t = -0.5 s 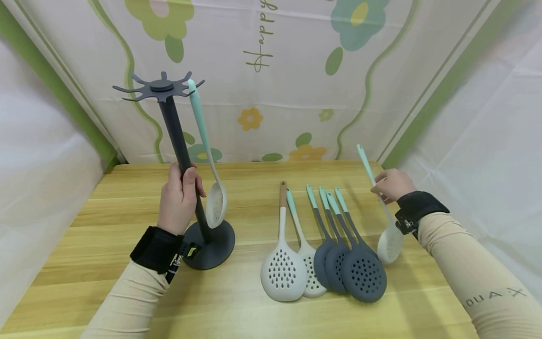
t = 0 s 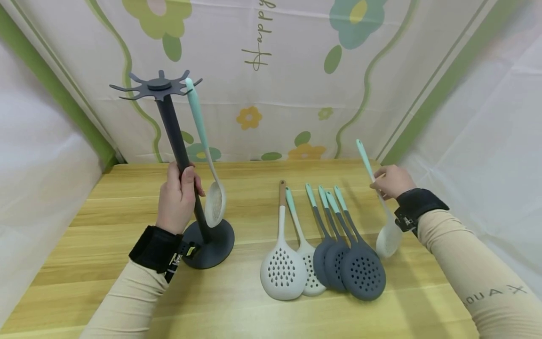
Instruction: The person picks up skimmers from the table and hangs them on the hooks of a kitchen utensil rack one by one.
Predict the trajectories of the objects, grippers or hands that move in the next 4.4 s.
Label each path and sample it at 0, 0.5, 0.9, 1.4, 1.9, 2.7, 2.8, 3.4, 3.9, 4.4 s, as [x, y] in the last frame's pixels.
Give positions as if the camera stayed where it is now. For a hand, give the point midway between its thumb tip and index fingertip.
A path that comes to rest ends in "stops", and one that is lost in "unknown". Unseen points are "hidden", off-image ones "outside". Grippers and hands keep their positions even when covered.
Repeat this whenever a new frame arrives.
white skimmer with mint handle: [383, 202] [382, 199] [383, 196] [380, 194] [379, 189] [374, 182] [374, 182] [370, 179] [361, 179] [349, 174]
dark gray utensil rack: [185, 169] [185, 169] [185, 169] [183, 169] [184, 168] [185, 167] [184, 167] [188, 168] [192, 169] [196, 169]
left hand: [192, 168] [192, 168] [191, 167] [192, 166] [194, 171] [194, 174] [195, 174] [197, 176] [202, 176] [206, 176]
right hand: [375, 182] [375, 180] [375, 178] [374, 176] [374, 173] [371, 165] [371, 165] [369, 164] [358, 163] [346, 160]

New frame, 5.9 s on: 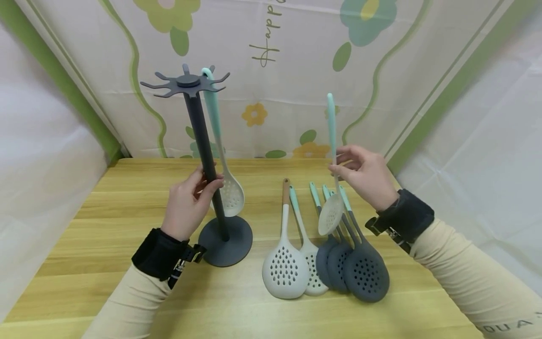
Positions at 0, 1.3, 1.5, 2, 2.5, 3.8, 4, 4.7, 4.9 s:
white skimmer with mint handle: [336, 174] [316, 164] [307, 158] [295, 157] [287, 155] [273, 152] stops
right hand: [332, 161] [311, 152] [303, 147] [288, 145] [281, 144] [265, 144] stops

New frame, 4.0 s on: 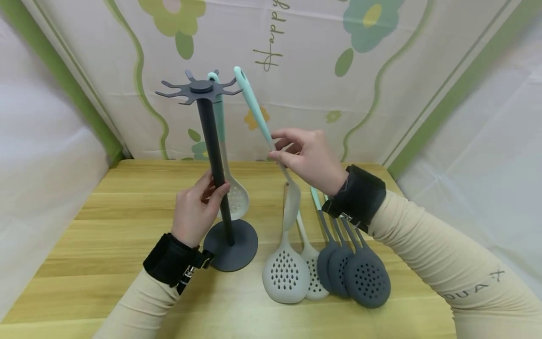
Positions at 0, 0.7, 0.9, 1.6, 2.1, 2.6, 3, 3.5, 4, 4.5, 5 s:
white skimmer with mint handle: [276, 155] [274, 155] [273, 155] [271, 158] [265, 162] [256, 162] [252, 160] [247, 158] [245, 159] stops
right hand: [268, 147] [265, 148] [265, 148] [262, 150] [257, 154] [250, 157] [246, 157] [241, 157] [238, 158] [237, 156] [242, 158]

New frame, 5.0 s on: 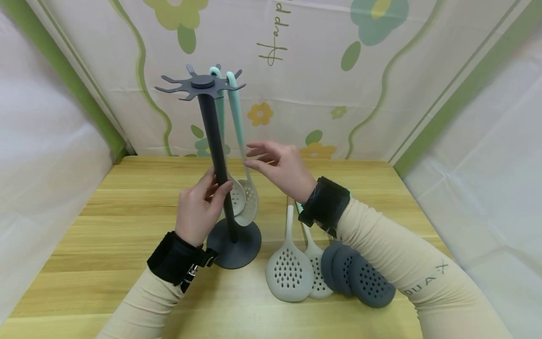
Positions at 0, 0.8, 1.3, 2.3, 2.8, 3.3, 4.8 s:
right hand: [245, 155] [264, 159] [274, 161] [292, 165] [302, 169] [312, 174] [351, 189]

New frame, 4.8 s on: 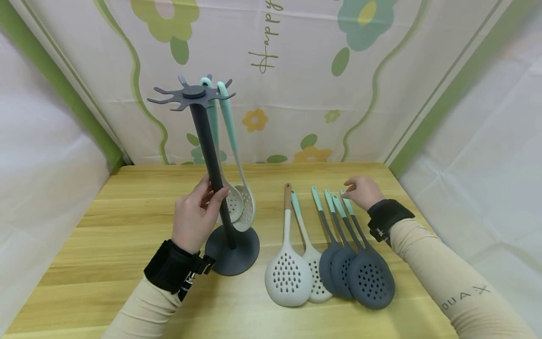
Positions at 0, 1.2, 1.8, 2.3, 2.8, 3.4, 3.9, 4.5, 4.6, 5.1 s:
dark gray skimmer with mint handle: [364, 239] [364, 239] [364, 239] [365, 238] [365, 233] [368, 227] [372, 225] [373, 220] stops
right hand: [345, 191] [356, 221] [358, 228] [357, 227] [357, 222] [360, 216] [363, 209] [366, 206] stops

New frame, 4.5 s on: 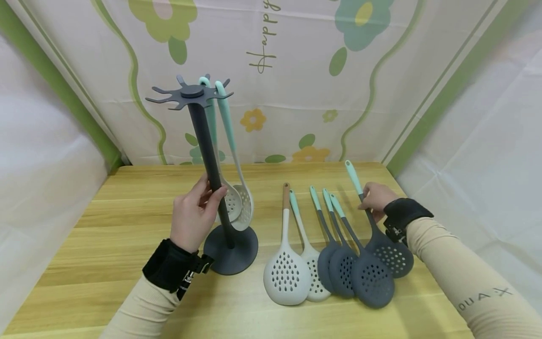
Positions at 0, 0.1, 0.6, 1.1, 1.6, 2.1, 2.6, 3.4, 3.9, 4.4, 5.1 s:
dark gray skimmer with mint handle: [371, 218] [371, 218] [371, 215] [370, 212] [369, 210] [369, 207] [370, 205] [372, 200] [372, 198] stops
right hand: [364, 205] [364, 205] [364, 202] [362, 200] [362, 198] [361, 194] [362, 192] [363, 187] [364, 183] [365, 180] [365, 178]

